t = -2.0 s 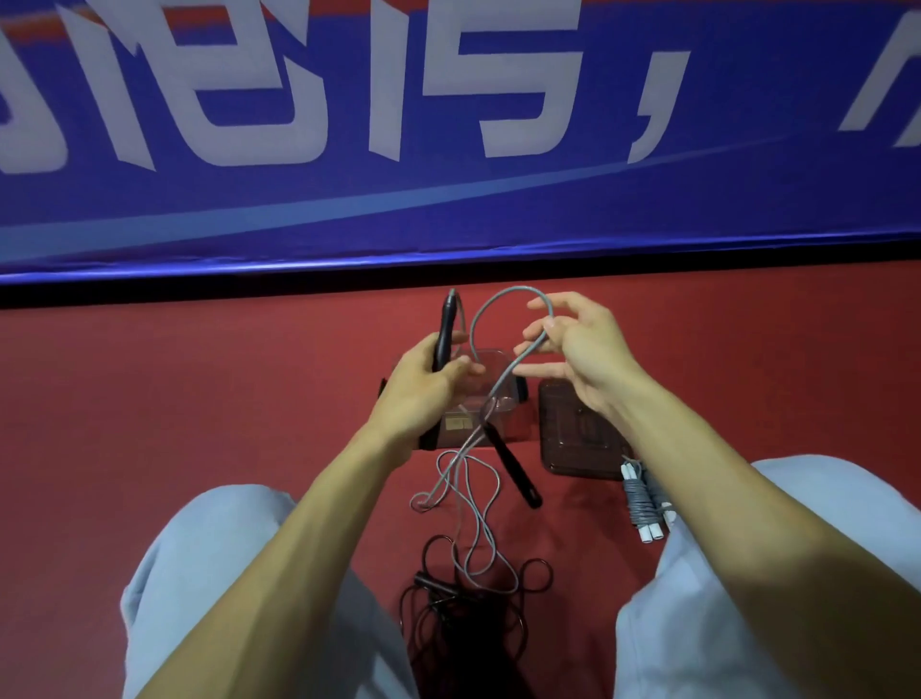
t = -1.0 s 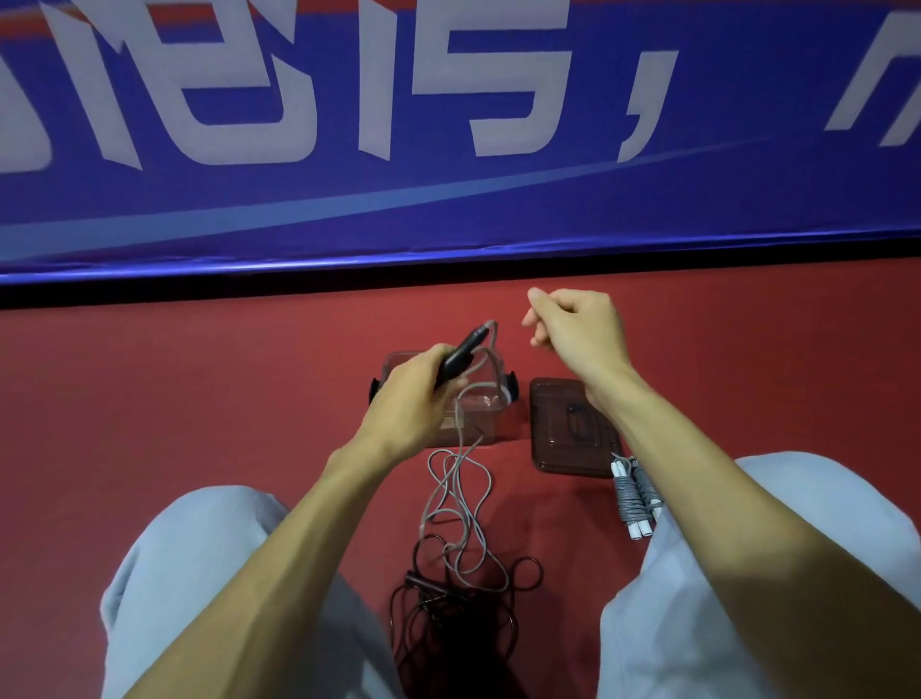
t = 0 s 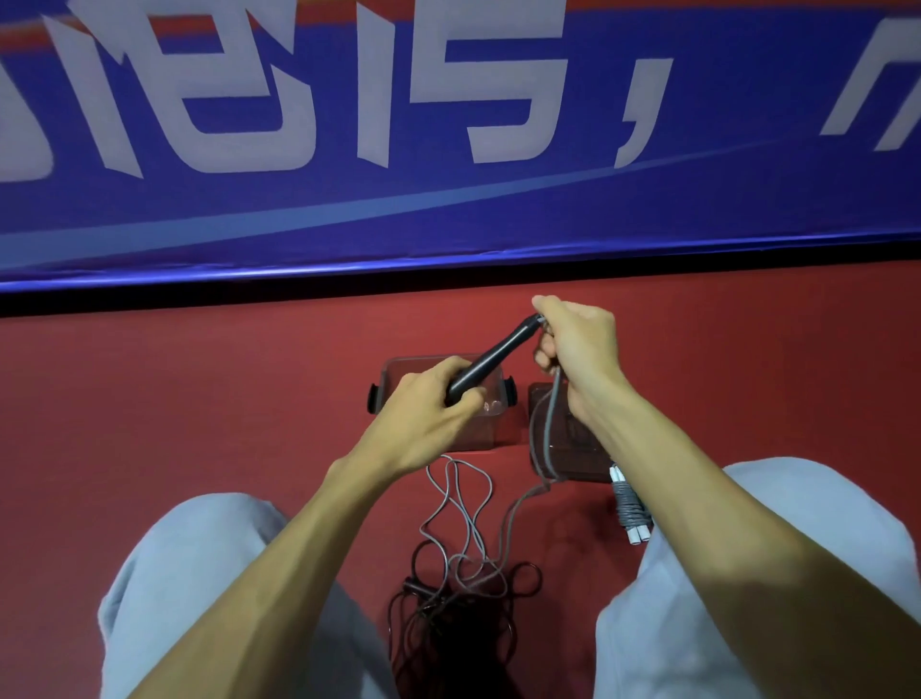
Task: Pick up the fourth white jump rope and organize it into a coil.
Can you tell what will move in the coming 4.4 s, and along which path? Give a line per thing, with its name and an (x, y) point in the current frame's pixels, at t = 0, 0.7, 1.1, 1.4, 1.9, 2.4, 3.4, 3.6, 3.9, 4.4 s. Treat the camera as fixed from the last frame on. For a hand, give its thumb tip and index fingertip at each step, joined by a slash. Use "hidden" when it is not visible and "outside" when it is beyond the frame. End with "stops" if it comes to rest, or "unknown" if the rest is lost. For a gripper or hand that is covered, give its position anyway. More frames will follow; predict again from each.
gray jump rope with black handles: (478, 372) (367, 311) (322, 322) (363, 323) (467, 390) (476, 369) (424, 344) (448, 368) (479, 396) (495, 381)
left hand: (479, 387)/(486, 392) (385, 309)/(406, 345) (332, 303)/(347, 325) (378, 313)/(369, 339) (463, 361)/(431, 425) (450, 358)/(450, 394) (400, 335)/(408, 381) (420, 352)/(411, 399) (459, 368)/(429, 408) (494, 394)/(479, 363)
right hand: (536, 300)/(546, 328) (443, 407)/(449, 415) (442, 432)/(450, 440) (459, 415)/(466, 431) (489, 347)/(508, 356) (504, 306)/(514, 334) (468, 380)/(450, 381) (481, 351)/(466, 352) (488, 343)/(490, 352) (499, 335)/(512, 358)

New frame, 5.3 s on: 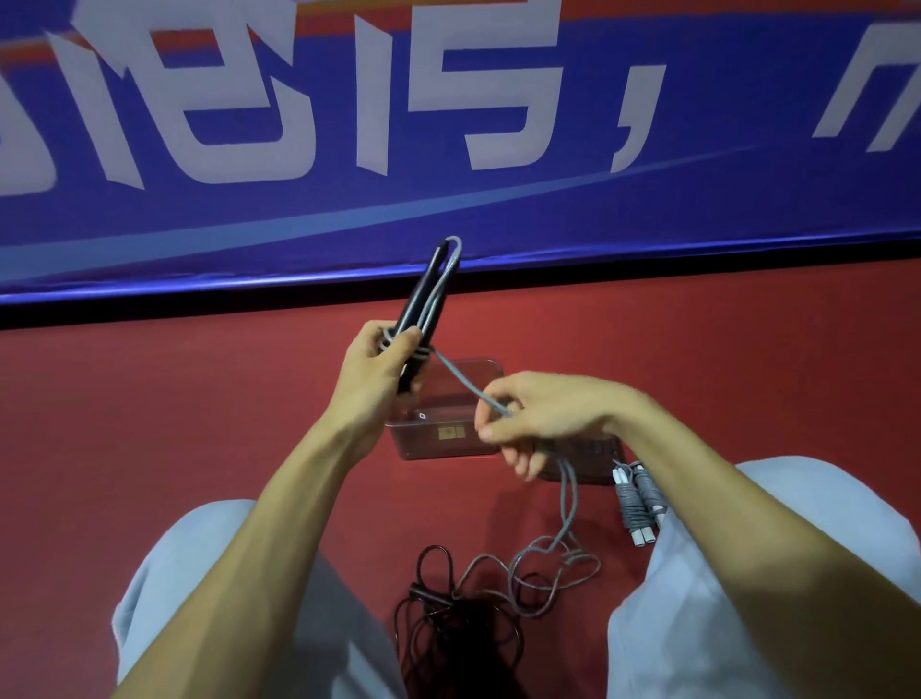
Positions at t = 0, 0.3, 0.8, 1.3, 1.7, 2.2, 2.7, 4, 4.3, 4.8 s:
gray jump rope with black handles: (422, 317) (409, 328) (490, 414) (507, 419) (455, 325) (433, 329) (504, 437) (451, 329) (446, 349) (489, 423)
left hand: (416, 331)/(412, 337) (421, 341)/(397, 342) (463, 442)/(457, 419) (507, 445)/(496, 427) (449, 361)/(460, 345) (433, 353)/(436, 353) (474, 454)/(483, 440) (453, 343)/(457, 344) (462, 369)/(433, 366) (468, 451)/(458, 433)
right hand: (482, 434)/(484, 433) (520, 385)/(509, 391) (512, 374)/(489, 380) (496, 356)/(521, 356) (513, 338)/(503, 342) (520, 423)/(513, 422) (494, 395)/(487, 393) (519, 425)/(522, 431) (508, 385)/(511, 396) (482, 410)/(503, 372)

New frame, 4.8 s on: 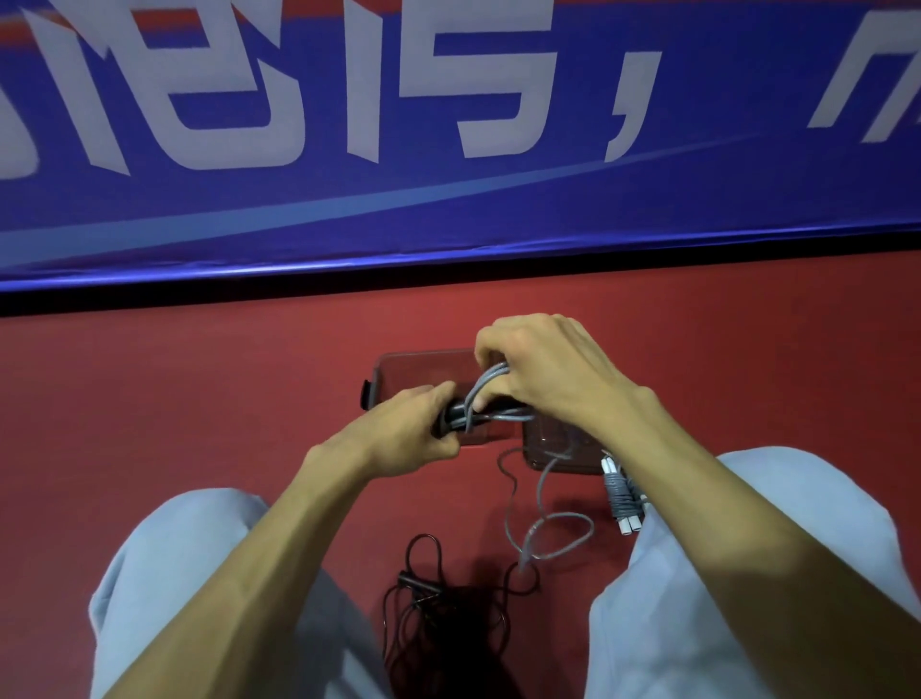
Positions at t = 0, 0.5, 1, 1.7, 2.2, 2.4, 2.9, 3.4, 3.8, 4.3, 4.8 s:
gray jump rope with black handles: (472, 412) (481, 371) (420, 329) (472, 411) (487, 398) (472, 379) (451, 364) (435, 391) (474, 425) (456, 410) (431, 359)
left hand: (452, 440)/(442, 422) (483, 394)/(488, 382) (421, 328)/(429, 300) (477, 414)/(476, 416) (499, 413)/(487, 416) (465, 380)/(476, 388) (452, 356)/(469, 342) (456, 403)/(437, 386) (469, 446)/(485, 424) (460, 414)/(478, 407) (436, 345)/(443, 296)
right hand: (464, 399)/(486, 361) (508, 310)/(498, 335) (497, 373)/(493, 391) (483, 352)/(480, 359) (488, 349)/(498, 341) (504, 347)/(496, 352) (507, 399)/(528, 400) (499, 378)/(461, 384) (468, 384)/(491, 372) (488, 373)/(485, 389) (471, 351)/(471, 376)

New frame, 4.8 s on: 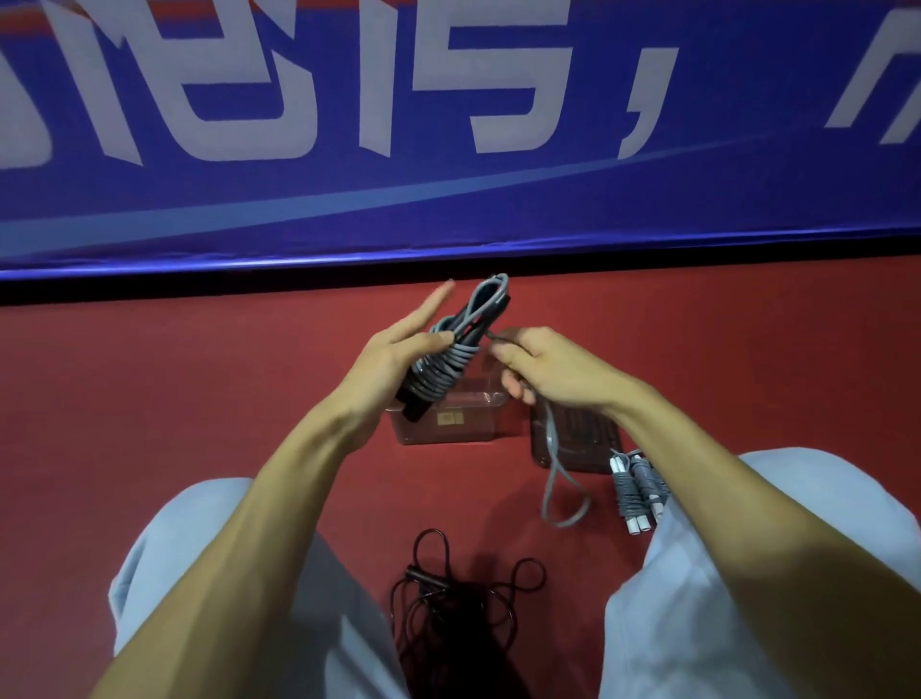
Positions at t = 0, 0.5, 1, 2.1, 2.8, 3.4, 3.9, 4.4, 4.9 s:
gray jump rope with black handles: (449, 353) (435, 360) (480, 428) (418, 355) (478, 415) (446, 362) (401, 360) (470, 414) (479, 416)
left hand: (455, 339)/(462, 289) (450, 351)/(439, 342) (482, 441)/(506, 421) (424, 329)/(429, 321) (483, 434)/(486, 415) (449, 327)/(463, 317) (401, 317)/(406, 317) (483, 430)/(481, 407) (501, 435)/(505, 430)
right hand: (489, 346)/(487, 370) (506, 397)/(507, 399) (486, 389)/(486, 382) (490, 403)/(495, 397) (481, 370)/(484, 366) (488, 335)/(515, 369) (493, 398)/(502, 406) (479, 386)/(479, 395) (494, 356)/(503, 364)

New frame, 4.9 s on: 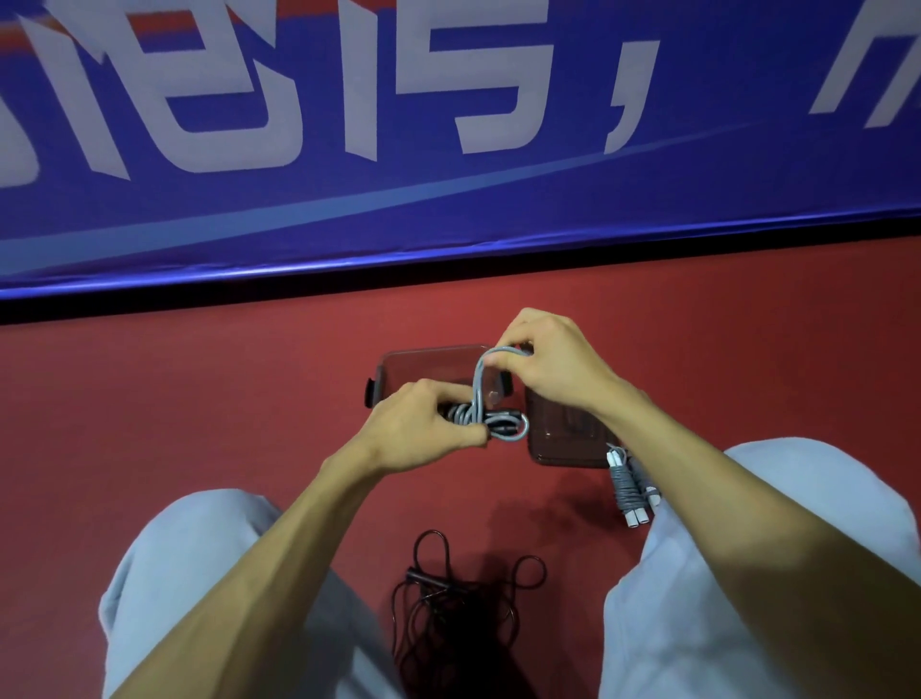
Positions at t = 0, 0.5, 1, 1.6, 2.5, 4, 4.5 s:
gray jump rope with black handles: (466, 417) (433, 377) (420, 369) (402, 372) (444, 403) (443, 391) (443, 387)
left hand: (488, 435)/(492, 430) (433, 346)/(466, 321) (415, 332)/(432, 337) (404, 331)/(421, 335) (464, 356)/(476, 367) (457, 344)/(475, 348) (448, 323)/(476, 344)
right hand: (480, 357)/(489, 365) (482, 365)/(506, 392) (491, 371)/(475, 383) (464, 366)/(455, 378) (485, 301)/(468, 313) (471, 354)/(477, 319) (466, 361)/(486, 319)

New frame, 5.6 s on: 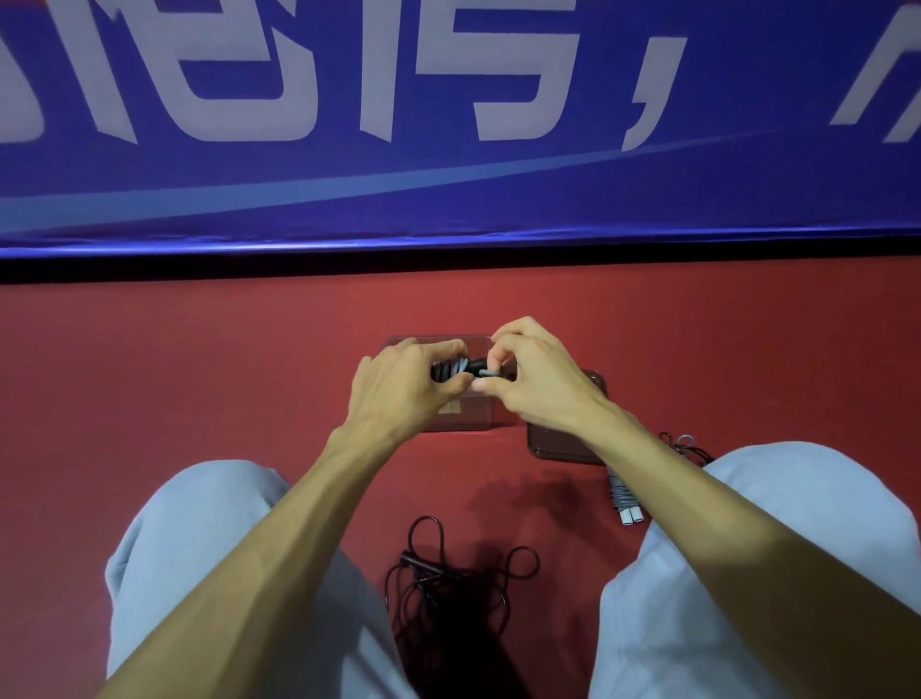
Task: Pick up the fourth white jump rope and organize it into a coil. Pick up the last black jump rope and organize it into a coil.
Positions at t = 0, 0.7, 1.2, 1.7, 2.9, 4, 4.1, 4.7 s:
gray jump rope with black handles: (452, 372) (458, 397) (522, 381) (607, 410) (634, 460) (634, 460) (634, 460) hidden
black jump rope: (446, 579) (446, 579) (446, 579) (446, 579) (446, 579) (436, 512) (434, 504) (484, 452)
left hand: (469, 364)/(467, 342) (478, 360)/(485, 369) (520, 349)/(526, 341) (585, 413)/(588, 395) (430, 496)/(446, 492) (424, 421)/(432, 421) (415, 391)/(424, 392) (460, 340)/(452, 328)
right hand: (474, 381)/(492, 376) (562, 289)/(567, 293) (537, 362)/(533, 365) (599, 405)/(597, 410) (487, 509)/(488, 509) (435, 452)/(439, 450) (442, 416)/(447, 430) (491, 298)/(490, 295)

